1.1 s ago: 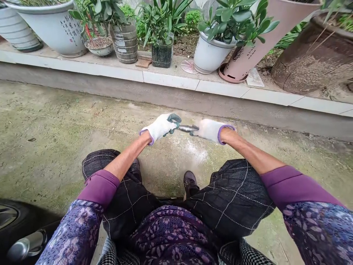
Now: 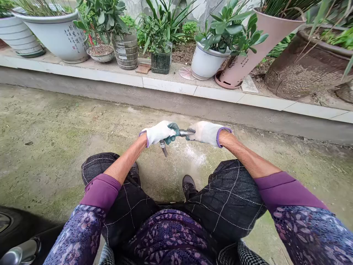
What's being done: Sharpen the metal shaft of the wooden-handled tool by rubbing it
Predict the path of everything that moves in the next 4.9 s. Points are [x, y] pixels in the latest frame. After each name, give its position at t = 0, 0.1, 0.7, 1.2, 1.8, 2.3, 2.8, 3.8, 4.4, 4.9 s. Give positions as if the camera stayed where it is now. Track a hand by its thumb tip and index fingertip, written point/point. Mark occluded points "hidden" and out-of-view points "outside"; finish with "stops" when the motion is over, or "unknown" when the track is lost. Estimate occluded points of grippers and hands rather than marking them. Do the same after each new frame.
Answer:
wooden stick with thick shiny wire coil: [189, 124] [189, 122] [219, 103] [208, 101] [192, 152] [198, 111] [184, 155] [177, 124] [190, 111] [172, 133]
wooden stick with thin wire wrapping: [162, 144] [168, 140] [163, 141] [154, 133] [161, 129] [179, 162] [165, 129] [153, 134] [166, 128] [158, 131]
left hand: [177, 136]/[178, 136] [179, 131]/[178, 131] [178, 118]/[180, 128] [157, 113]/[158, 117] [171, 128]/[168, 129] [177, 138]/[176, 141] [178, 130]/[174, 130] [157, 119]/[155, 122] [179, 120]/[172, 123] [168, 115]/[163, 119]

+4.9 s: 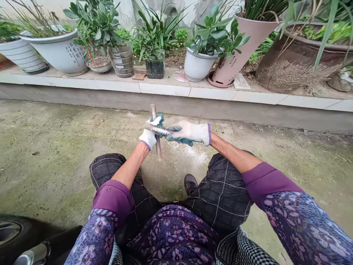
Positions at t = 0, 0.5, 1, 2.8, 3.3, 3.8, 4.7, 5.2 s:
wooden stick with thick shiny wire coil: [168, 133] [182, 152] [189, 110] [186, 107] [177, 144] [183, 139] [177, 110] [179, 157]
wooden stick with thin wire wrapping: [156, 132] [170, 133] [159, 135] [163, 131] [161, 140] [163, 144] [161, 146] [152, 151]
left hand: [164, 117]/[160, 122] [179, 138]/[175, 136] [165, 118]/[162, 122] [172, 112]/[169, 114] [178, 126]/[172, 126] [182, 132]/[178, 131] [162, 117]/[162, 120] [167, 121]/[167, 127]
right hand: [168, 139]/[172, 138] [180, 150]/[185, 150] [185, 114]/[188, 116] [182, 112]/[185, 114] [179, 153]/[184, 151] [182, 144]/[183, 144] [173, 117]/[176, 117] [181, 164]/[182, 161]

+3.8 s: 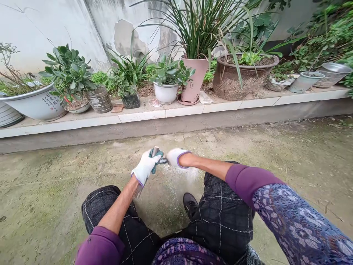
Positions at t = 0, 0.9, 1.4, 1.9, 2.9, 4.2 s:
wooden stick with thick shiny wire coil: [167, 160] [154, 135] [164, 181] [171, 168] [179, 120] [170, 143]
wooden stick with thin wire wrapping: [146, 172] [146, 173] [137, 182] [157, 220] [134, 160] [133, 162]
left hand: [163, 154]/[159, 155] [141, 145]/[142, 148] [146, 148]/[148, 153] [163, 194]/[161, 197] [137, 136]/[137, 135] [140, 138]/[141, 137]
right hand: [167, 165]/[168, 165] [152, 142]/[156, 141] [168, 187]/[169, 184] [175, 171]/[175, 171] [175, 122]/[177, 123] [171, 148]/[172, 146]

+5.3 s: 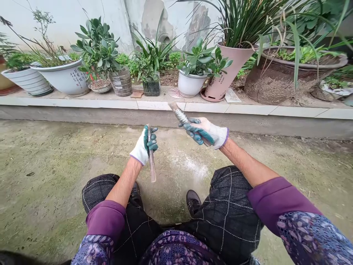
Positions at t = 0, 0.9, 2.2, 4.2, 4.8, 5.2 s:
wooden stick with thick shiny wire coil: [189, 124] [180, 141] [184, 165] hidden [194, 181] [194, 181]
wooden stick with thin wire wrapping: [151, 153] [150, 153] [169, 165] [153, 163] [145, 167] [151, 157]
left hand: [148, 125]/[156, 130] [160, 136]/[155, 137] [181, 169]/[178, 168] [174, 149]/[168, 151] [161, 145]/[159, 148] [164, 145]/[164, 142]
right hand: [183, 127]/[181, 128] [179, 150]/[175, 149] [184, 168]/[186, 167] [188, 128]/[187, 129] [155, 155]/[162, 156] [157, 152]/[163, 151]

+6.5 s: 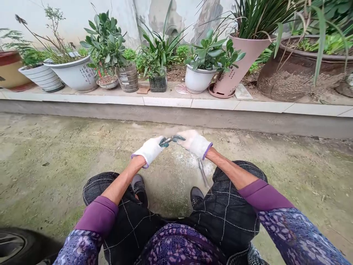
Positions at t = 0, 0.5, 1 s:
right hand: [176, 140]/[176, 142] [171, 151]/[169, 154] [168, 151]/[167, 155]

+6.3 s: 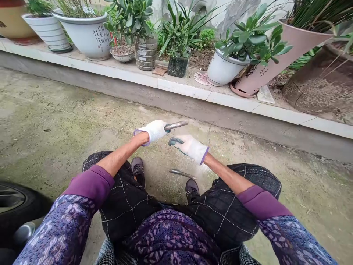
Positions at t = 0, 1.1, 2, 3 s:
wooden stick with thin wire wrapping: [165, 128] [164, 140] [165, 140] [169, 135]
left hand: [166, 132]/[164, 132] [164, 143]/[166, 144] [165, 141]/[167, 142] [169, 137]/[169, 137]
right hand: [173, 143]/[169, 146] [182, 138]/[181, 140] [184, 134]/[181, 135] [183, 133]/[180, 135]

